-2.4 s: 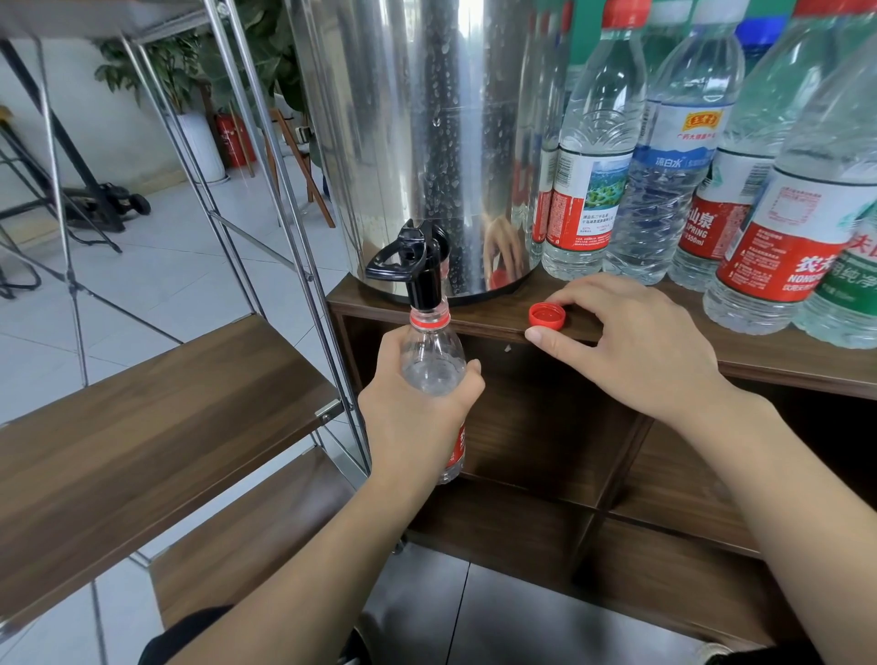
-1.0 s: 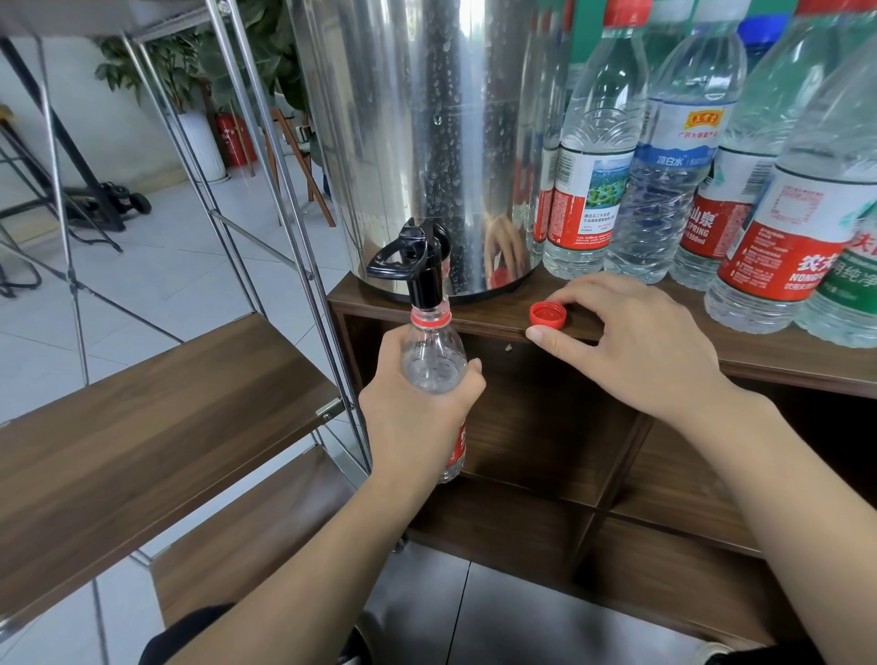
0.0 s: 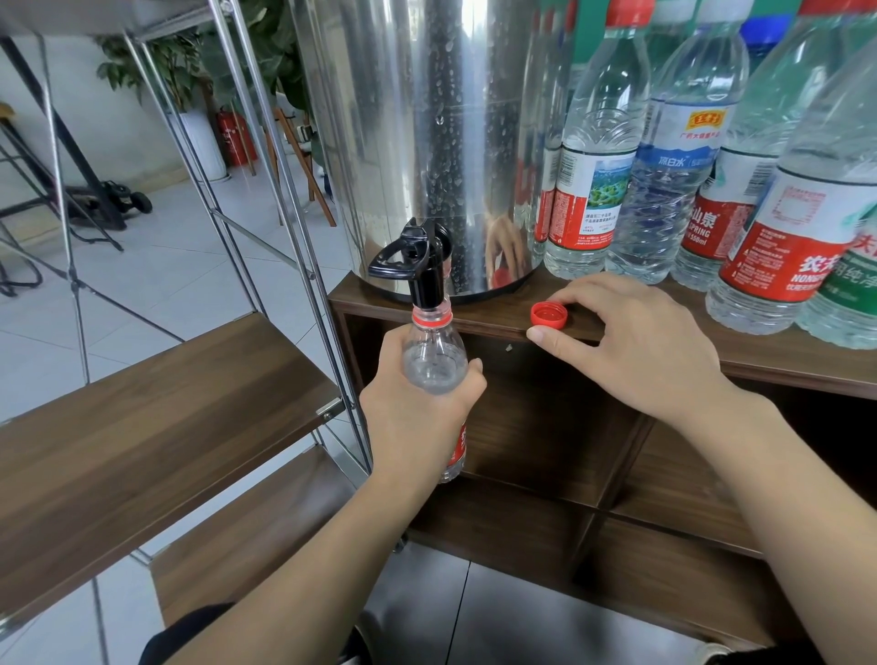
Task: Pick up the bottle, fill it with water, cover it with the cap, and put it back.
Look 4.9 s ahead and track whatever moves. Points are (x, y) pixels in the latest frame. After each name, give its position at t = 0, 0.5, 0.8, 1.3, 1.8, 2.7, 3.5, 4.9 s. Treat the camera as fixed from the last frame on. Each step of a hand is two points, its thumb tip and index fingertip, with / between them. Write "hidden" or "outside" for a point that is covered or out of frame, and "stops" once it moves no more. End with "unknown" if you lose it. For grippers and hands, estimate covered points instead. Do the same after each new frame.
right hand: (538, 327)/(548, 305) (536, 326)/(548, 306) (536, 326)/(547, 305) (523, 293)/(535, 272) (419, 286)/(433, 240) (401, 276)/(408, 254) (402, 275)/(414, 257) (403, 264)/(420, 253)

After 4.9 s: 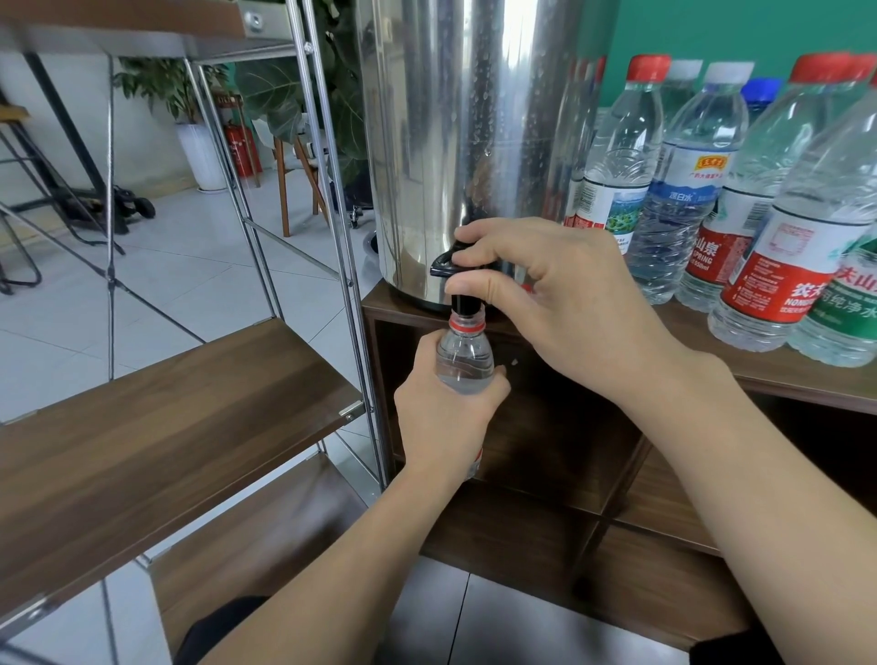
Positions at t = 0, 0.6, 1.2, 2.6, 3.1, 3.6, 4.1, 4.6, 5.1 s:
clear bottle with red label: (465, 392) (464, 392) (462, 391) (490, 465) (511, 478) (529, 480) (580, 437) (624, 425) (642, 417)
red bottle cap: hidden hidden (567, 329) (530, 382) (558, 400) (578, 401) (633, 360) (643, 317) (659, 314)
black dispenser tap lever: (454, 263) (460, 236) (468, 215) stops
green-capped bottle with green label: (855, 278) (855, 278) (855, 278) (855, 278) (855, 278) (855, 278) (855, 278) (855, 278) outside
left hand: (507, 369)/(465, 332) (507, 365)/(468, 336) (507, 365)/(470, 339) (550, 457)/(512, 402) (567, 472)/(530, 415) (587, 475)/(551, 416) (630, 421)/(581, 371) (681, 388)/(629, 348) (703, 382)/(638, 341)
right hand: (459, 274)/(469, 265) (468, 230)/(473, 240) (522, 213)/(498, 220) (524, 408)/(501, 365) (543, 420)/(524, 385) (569, 414)/(558, 390) (620, 359)/(621, 358) (846, 313)/outside (837, 302)/outside

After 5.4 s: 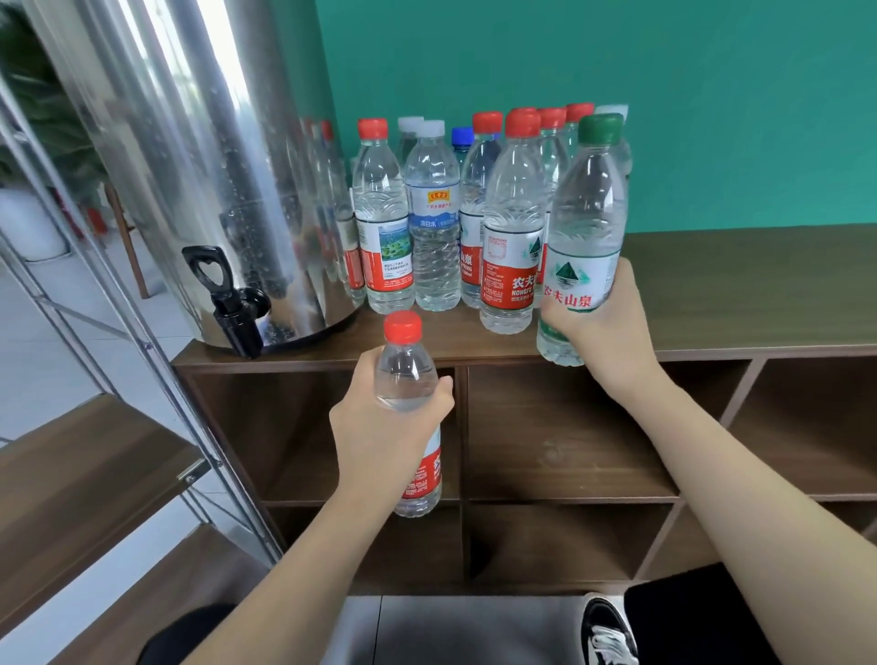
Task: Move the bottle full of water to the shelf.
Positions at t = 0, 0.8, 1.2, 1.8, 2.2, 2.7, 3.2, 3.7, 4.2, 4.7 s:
clear bottle with red label: (410, 414) outside outside outside outside outside outside outside outside outside
red bottle cap: (403, 326) outside outside outside outside outside outside outside outside outside
green-capped bottle with green label: (584, 247) (205, 445) (25, 488) outside outside outside outside outside outside outside
left hand: (445, 381)/(403, 356) (40, 510)/outside outside outside outside outside outside outside outside (251, 496)/(202, 415)
right hand: (535, 304)/(579, 256) (191, 498)/(216, 434) (9, 545)/(52, 475) outside outside/(23, 465) outside outside outside (30, 520)/(58, 476) (295, 460)/(298, 396)

